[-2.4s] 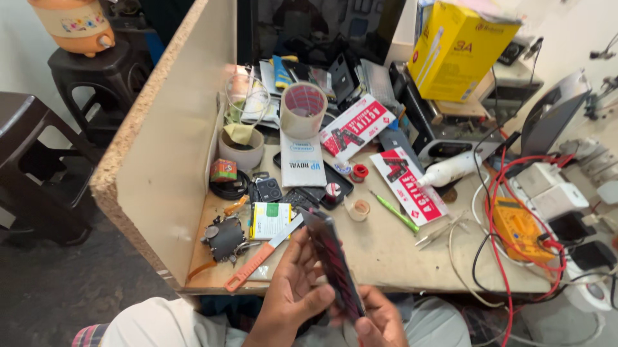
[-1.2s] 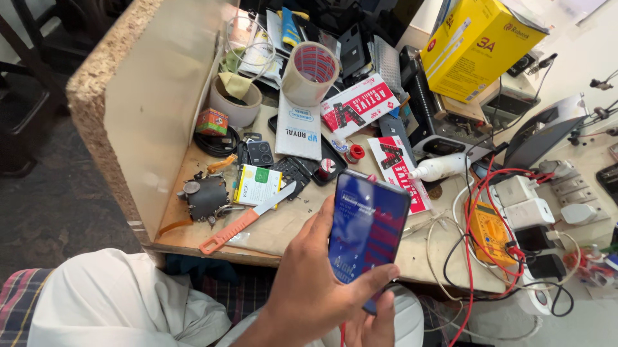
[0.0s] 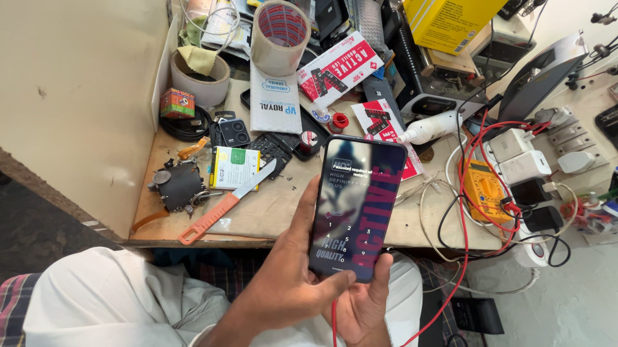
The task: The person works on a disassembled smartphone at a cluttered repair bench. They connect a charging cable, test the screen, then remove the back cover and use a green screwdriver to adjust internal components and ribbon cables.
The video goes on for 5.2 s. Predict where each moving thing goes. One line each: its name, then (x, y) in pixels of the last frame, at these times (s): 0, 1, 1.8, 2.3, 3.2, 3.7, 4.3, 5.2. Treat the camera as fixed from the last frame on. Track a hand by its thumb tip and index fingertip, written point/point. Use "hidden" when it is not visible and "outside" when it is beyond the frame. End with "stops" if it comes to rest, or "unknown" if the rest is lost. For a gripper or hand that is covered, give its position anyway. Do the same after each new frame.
left hand: (349, 277)/(316, 175) (348, 236)/(339, 194) (342, 253)/(335, 181) (350, 255)/(327, 181) (391, 255)/(320, 182) (393, 261)/(319, 187) (393, 262)/(320, 187) (384, 256)/(316, 183)
right hand: (390, 257)/(346, 232) (388, 261)/(347, 242) (386, 258)/(340, 232) (381, 258)/(341, 238) (383, 275)/(355, 231) (380, 276)/(354, 235) (380, 274)/(352, 236) (377, 278)/(351, 242)

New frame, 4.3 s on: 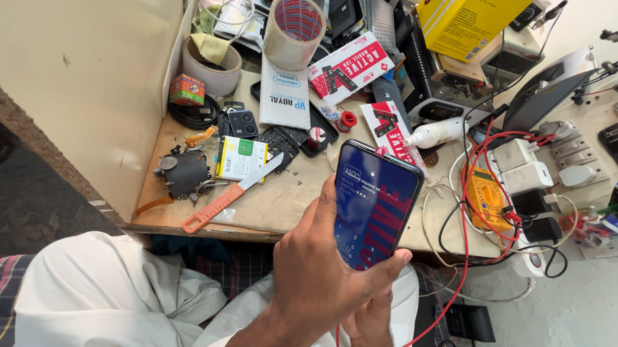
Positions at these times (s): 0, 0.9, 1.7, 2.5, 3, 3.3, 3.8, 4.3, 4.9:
smartphone with exposed internals: (374, 206) (362, 207) (364, 205) (357, 207) (359, 213) (361, 217) (366, 217) (370, 217) (326, 219)
red charging cable: (338, 335) (338, 335) (338, 335) (338, 335) (338, 335) (338, 335) (338, 335) (338, 335) (394, 317)
left hand: (408, 259)/(333, 180) (398, 252)/(329, 176) (396, 252)/(327, 175) (396, 244)/(328, 165) unknown
right hand: (385, 274)/(357, 235) (381, 277)/(355, 240) (379, 275)/(352, 240) (378, 262)/(353, 231) unknown

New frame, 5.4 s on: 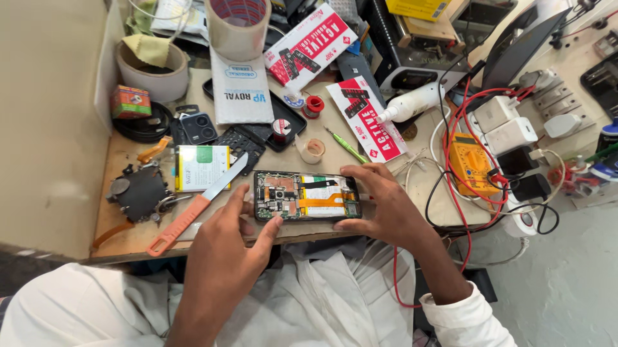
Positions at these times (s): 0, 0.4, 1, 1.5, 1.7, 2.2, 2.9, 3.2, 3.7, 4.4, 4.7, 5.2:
red charging cable: (395, 275) (398, 226) stops
red and white ACTIVE LCD packet: (367, 120) (367, 120) (367, 100) (435, 32) (352, 59) (194, 113) (187, 140) (185, 127) (163, 106) (150, 108) stops
dark gray phone back cover: (357, 70) (357, 70) (357, 70) (357, 70) (358, 73) (358, 81) (390, 76) (399, 80) (423, 74) (382, 61) (372, 146) (323, 86)
black phone display panel: hidden hidden hidden (393, 87) hidden hidden hidden hidden (422, 117) (375, 139) (371, 157) (346, 118)
white squeeze bottle: (412, 103) (412, 103) (431, 78) (432, 84) (433, 87) (435, 96) stops
left hand: (277, 224)/(247, 187) (332, 189)/(301, 158) (374, 170)/(358, 137) (367, 170)/(350, 133) (310, 122)/(289, 89) (179, 113)/(178, 103) (172, 143)/(170, 124) (171, 129)/(139, 85) (160, 115)/(151, 85) (203, 143)/(162, 107) (189, 182)/(168, 149) (180, 180)/(166, 159)
right hand: (336, 228)/(343, 170) (373, 113)/(386, 86) (365, 94)/(389, 68) (440, 23)/(443, 10) (380, 43)/(382, 31) (356, 85)/(381, 61) (400, 56)/(402, 60) (404, 70)/(410, 64) (402, 94)/(439, 59) (373, 100)/(394, 50) (383, 174)/(376, 134) (320, 127)/(334, 83)

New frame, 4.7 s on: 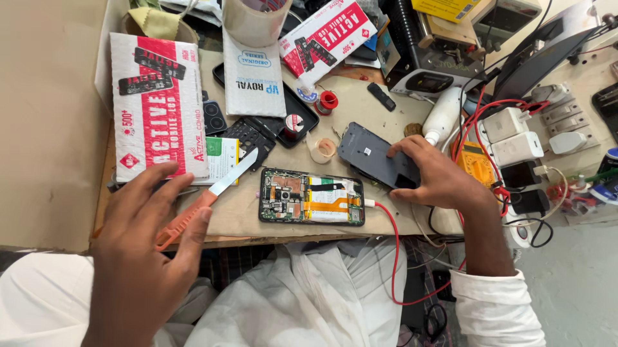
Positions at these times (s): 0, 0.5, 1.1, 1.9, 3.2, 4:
dark gray phone back cover: (380, 159) (341, 99) (194, 129) stops
black phone display panel: (382, 177) (364, 139) (229, 191) stops
small tape roll: (324, 149) (324, 149) (317, 148) (322, 269) (350, 314) (374, 108)
small white strip of tape: hidden hidden hidden (318, 267) (328, 323) (309, 262)
left hand: (206, 211)/(186, 175) (197, 207)/(183, 183) (259, 201)/(259, 185) (319, 275)/(309, 268) outside/(327, 311) (328, 307)/(335, 249)
right hand: (394, 198)/(391, 156) (342, 156)/(360, 110) (307, 165)/(319, 129) (326, 282)/(324, 268) (344, 330)/(350, 325) (363, 122)/(366, 118)

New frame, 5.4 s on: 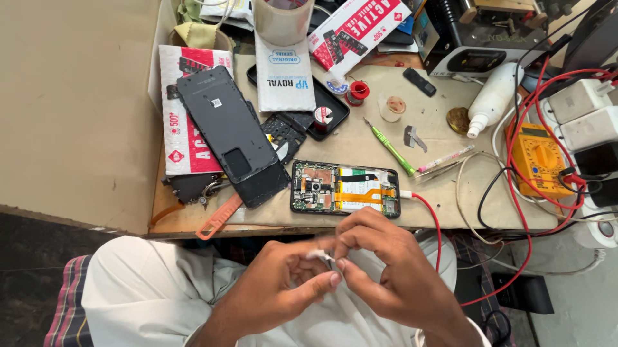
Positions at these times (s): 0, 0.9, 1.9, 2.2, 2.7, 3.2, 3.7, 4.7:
small white strip of tape: (322, 256) (333, 249) (327, 243) (325, 244) (328, 253) (331, 261) (334, 270) (363, 270)
left hand: (330, 277)/(333, 248) (331, 261)/(324, 242) (317, 250)/(324, 247) (318, 255)/(320, 243) unknown
right hand: (349, 271)/(349, 261) (348, 265)/(348, 259) (337, 264)/(352, 229) (327, 256)/(331, 239) unknown

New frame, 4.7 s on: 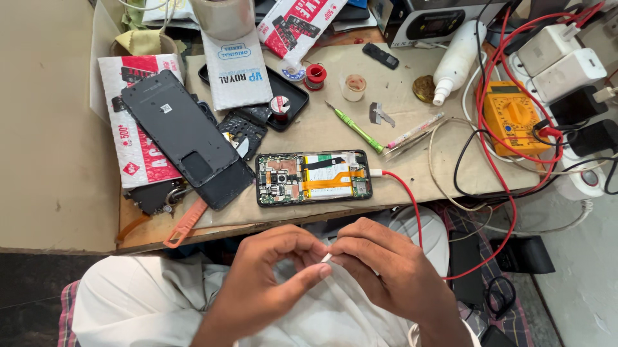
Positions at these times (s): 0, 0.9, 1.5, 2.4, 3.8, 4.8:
small white strip of tape: (326, 258) (347, 200) (340, 153) hidden hidden hidden
small black speaker module: (380, 56) (380, 56) (380, 56) (380, 56) (376, 111) (371, 166)
left hand: (325, 270)/(323, 256) (342, 214)/(339, 199) (358, 190)/(339, 156) (347, 155)/(344, 141) (363, 154)/(330, 92) (343, 209)/(317, 167)
right hand: (338, 263)/(338, 248) (360, 203)/(357, 195) (355, 148)/(350, 147) (410, 62)/(409, 61) (404, 117)/(377, 108) (366, 193)/(374, 177)

